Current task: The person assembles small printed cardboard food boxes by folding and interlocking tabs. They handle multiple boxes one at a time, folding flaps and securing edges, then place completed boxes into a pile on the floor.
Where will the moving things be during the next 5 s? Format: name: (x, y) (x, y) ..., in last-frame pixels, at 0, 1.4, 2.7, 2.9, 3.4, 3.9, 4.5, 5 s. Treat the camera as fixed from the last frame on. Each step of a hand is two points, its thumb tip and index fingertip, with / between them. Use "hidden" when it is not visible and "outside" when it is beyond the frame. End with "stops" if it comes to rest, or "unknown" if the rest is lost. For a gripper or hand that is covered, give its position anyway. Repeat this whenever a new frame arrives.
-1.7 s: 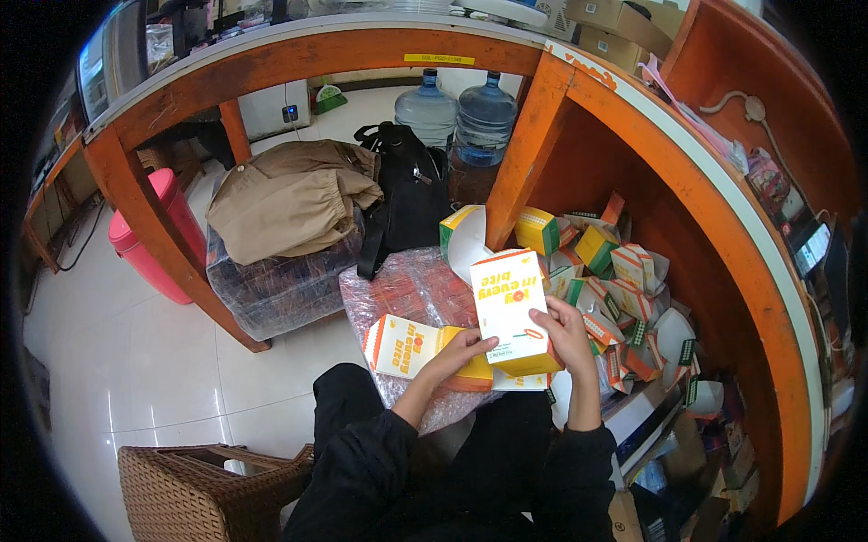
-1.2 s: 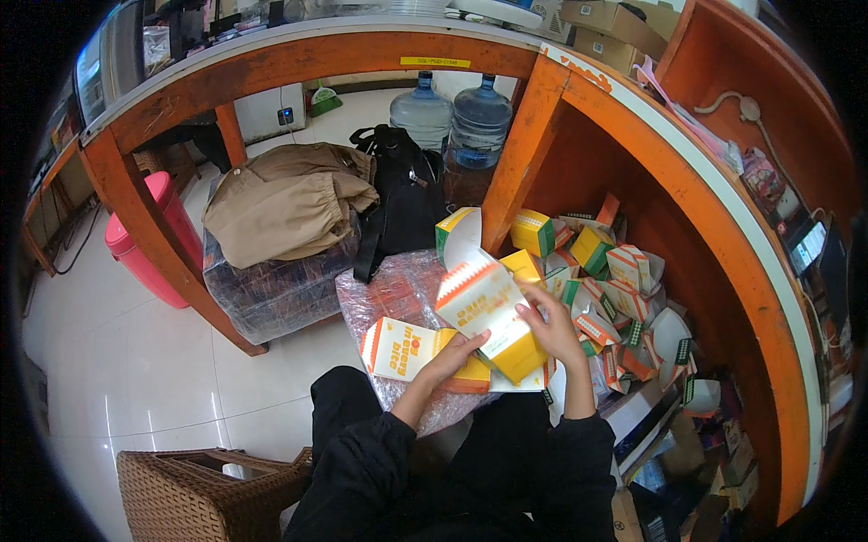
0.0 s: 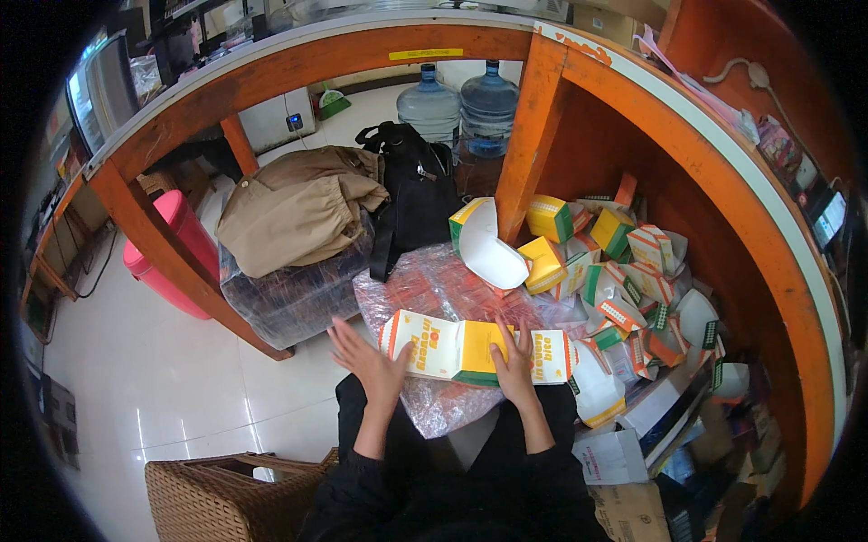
yellow and white printed food box: (477, 351) (458, 357) (458, 357) (458, 357) (458, 357) hidden hidden hidden
yellow and white printed food box: (484, 244) (502, 313) (585, 320) (515, 336) (488, 351) (492, 351) (488, 348) (484, 353)
left hand: (410, 340)/(359, 314) (523, 340)/(489, 299) (496, 324)/(502, 295) (451, 308)/(478, 289) (479, 304)/(474, 274) (518, 342)/(511, 314) (517, 342)/(509, 315) (446, 327)/(426, 312)
right hand: (493, 348)/(501, 317) (556, 343)/(551, 323) (583, 343)/(585, 332) (566, 334)/(554, 318) (520, 362)/(523, 354) (532, 320)/(540, 295) (521, 325)/(527, 325) (522, 327)/(528, 321)

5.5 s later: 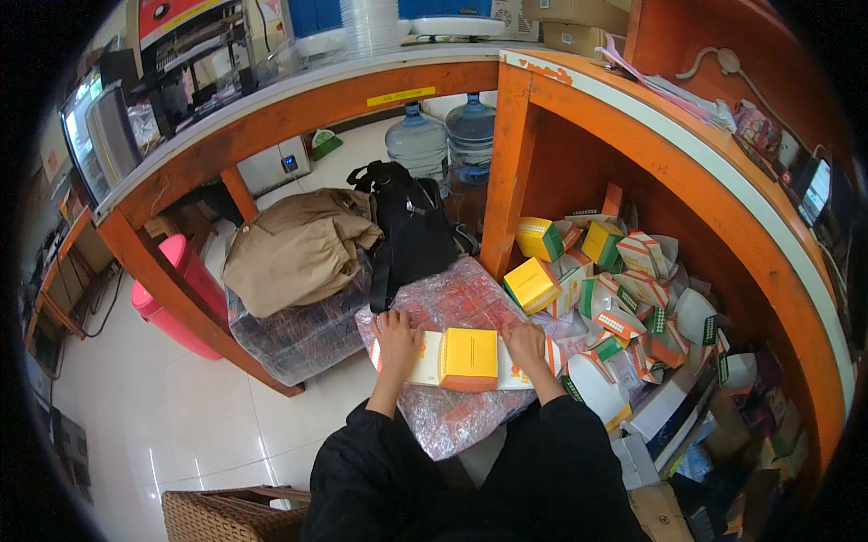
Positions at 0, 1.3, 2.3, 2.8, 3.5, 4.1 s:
yellow and white printed food box: (469, 358) (452, 365) hidden hidden hidden hidden
yellow and white printed food box: (533, 285) (502, 325) (472, 356) (472, 359) (475, 360) (454, 358)
yellow and white printed food box: (620, 324) (620, 324) (620, 324) (620, 324) (611, 329) (528, 339)
left hand: (423, 329)/(407, 318) (453, 312)/(470, 313) (404, 338)/(399, 303) (475, 332)/(466, 303) (497, 339)/(504, 322) (505, 374)/(490, 304)
right hand: (503, 326)/(515, 335) (566, 333)/(536, 318) (482, 341)/(488, 327) (475, 344)/(488, 326) (617, 327)/(621, 320) (540, 341)/(537, 314)

